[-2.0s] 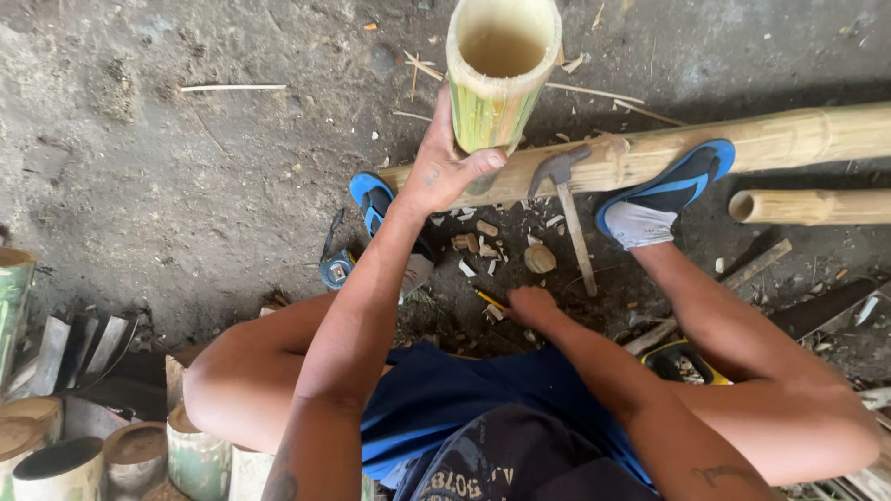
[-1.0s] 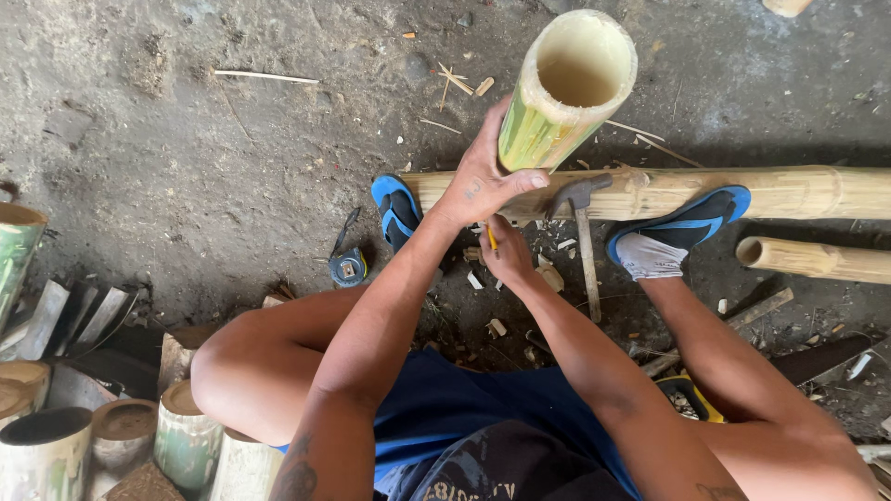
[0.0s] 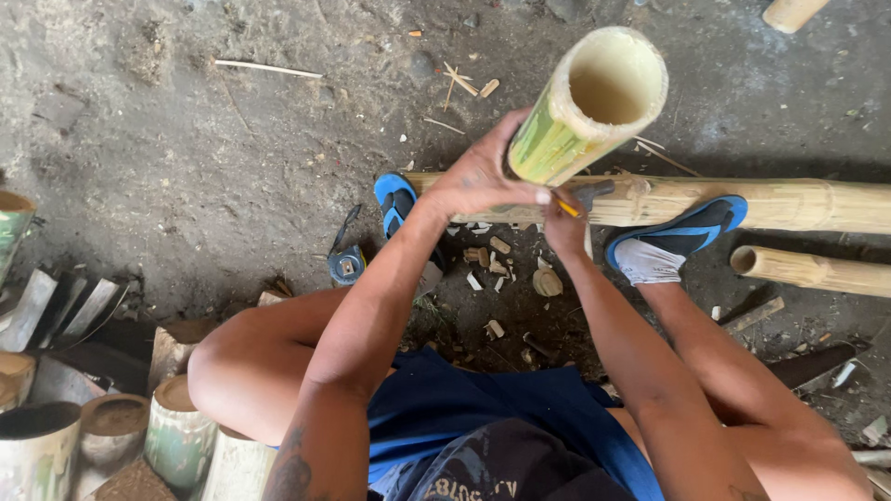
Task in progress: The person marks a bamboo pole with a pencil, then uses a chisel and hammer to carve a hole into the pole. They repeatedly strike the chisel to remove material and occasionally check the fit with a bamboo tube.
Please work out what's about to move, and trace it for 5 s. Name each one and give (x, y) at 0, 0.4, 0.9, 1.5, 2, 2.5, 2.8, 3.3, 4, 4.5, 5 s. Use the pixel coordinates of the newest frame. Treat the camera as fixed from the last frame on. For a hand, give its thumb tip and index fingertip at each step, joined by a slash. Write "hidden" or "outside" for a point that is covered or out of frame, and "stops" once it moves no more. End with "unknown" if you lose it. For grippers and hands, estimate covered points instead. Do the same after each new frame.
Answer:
short green bamboo tube: (585, 107) (520, 293) (514, 278) (600, 252) (597, 122) outside (526, 15) (561, 3) (567, 54) stops
yellow pencil: (567, 207) (533, 167) (473, 171) (526, 178) (572, 149) (652, 197) (563, 138) (595, 101) (496, 245) stops
claw hammer with wooden handle: (589, 230) (589, 230) (589, 230) (589, 230) (589, 230) (589, 230) (589, 230) (589, 230) (576, 242) (568, 245) (572, 42)
chisel with wooden handle: hidden (501, 167) hidden hidden hidden hidden hidden (501, 149) (491, 69) (511, 110) (515, 114)
long bamboo pole with a hole: (649, 200) (638, 204) (625, 194) (653, 201) (647, 191) stops
left hand: (548, 211)/(543, 116) (518, 339)/(545, 285) (513, 338)/(540, 287) (525, 301)/(536, 243) (524, 214)/(522, 138) (597, 166)/(582, 85) outside (485, 162)/(485, 148) (493, 105)/(488, 71) (528, 126)/(519, 95) (530, 136)/(523, 106)
right hand: (545, 202)/(538, 202) (522, 172)/(521, 173) (476, 185)/(485, 192) (515, 172)/(515, 176) (544, 168)/(537, 166) (633, 196)/(610, 199) (535, 175)/(562, 136) (567, 116)/(603, 96) (561, 270)/(575, 259) (562, 275)/(571, 272) (579, 153)/(593, 136)

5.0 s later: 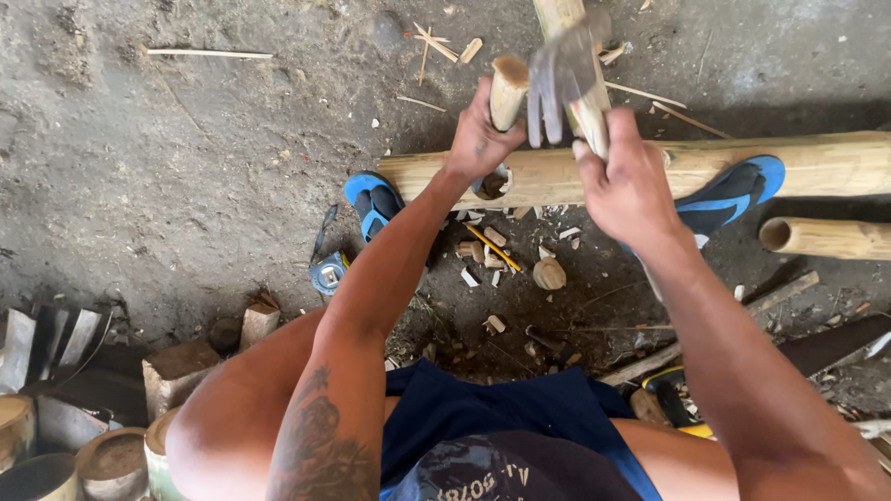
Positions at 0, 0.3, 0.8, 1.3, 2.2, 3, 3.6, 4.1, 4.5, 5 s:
claw hammer with wooden handle: (592, 122) (546, 123) (565, 85) (557, 92) (562, 149) (507, 130) (496, 190) (550, 148) (487, 171) (483, 172)
chisel with wooden handle: (504, 109) (484, 119) (485, 125) (483, 130) (488, 117) (472, 144) (468, 177) (448, 147) (453, 166) (456, 175)
left hand: (523, 122)/(513, 85) (510, 132)/(493, 97) (505, 134)/(489, 98) (503, 146)/(489, 110) (517, 135)/(497, 89) (495, 153)/(482, 136) (503, 166)/(482, 132) (479, 146)/(455, 130) (480, 160)/(452, 138) (485, 168)/(470, 150)
right hand: (585, 150)/(601, 128) (562, 151)/(571, 127) (566, 133)/(576, 106) (552, 144)/(566, 111) (562, 179)/(571, 148) (534, 162)/(536, 138) (517, 197)/(518, 170) (562, 181)/(568, 145) (517, 177)/(512, 156) (521, 184)/(514, 159)

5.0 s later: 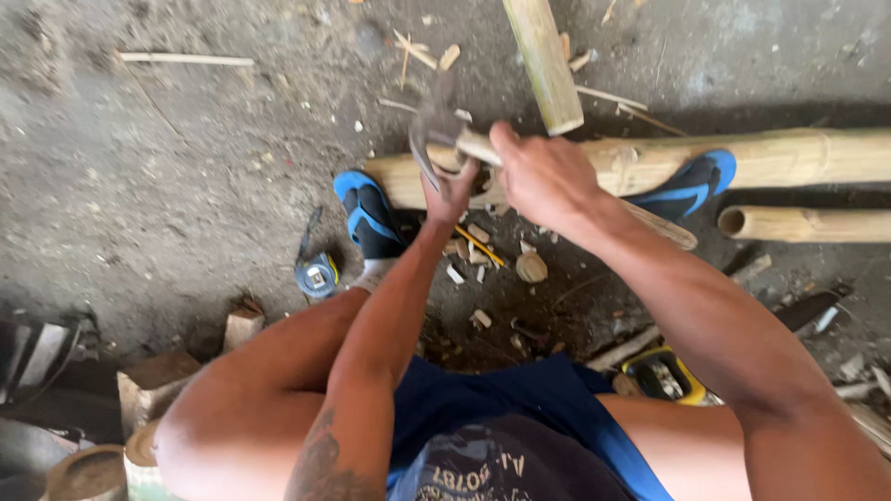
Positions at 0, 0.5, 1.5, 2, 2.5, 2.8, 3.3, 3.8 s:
claw hammer with wooden handle: (480, 147) (554, 159) (620, 108) (541, 103) (580, 82) (573, 81) (543, 87) (572, 49)
chisel with wooden handle: (445, 160) (484, 131) (479, 84) (491, 116) (472, 101) (467, 102) (490, 110) (485, 105)
left hand: (474, 152)/(458, 136) (506, 158)/(489, 127) (505, 73)/(497, 66) (521, 102)/(511, 85) (505, 95)/(494, 78) (500, 96)/(492, 81) (515, 107)/(511, 99) (512, 106)/(508, 98)
right hand: (514, 161)/(507, 137) (562, 186)/(569, 165) (616, 130)/(617, 121) (576, 116)/(573, 91) (598, 114)/(606, 85) (596, 117)/(604, 84) (579, 115)/(579, 93) (593, 93)/(607, 60)

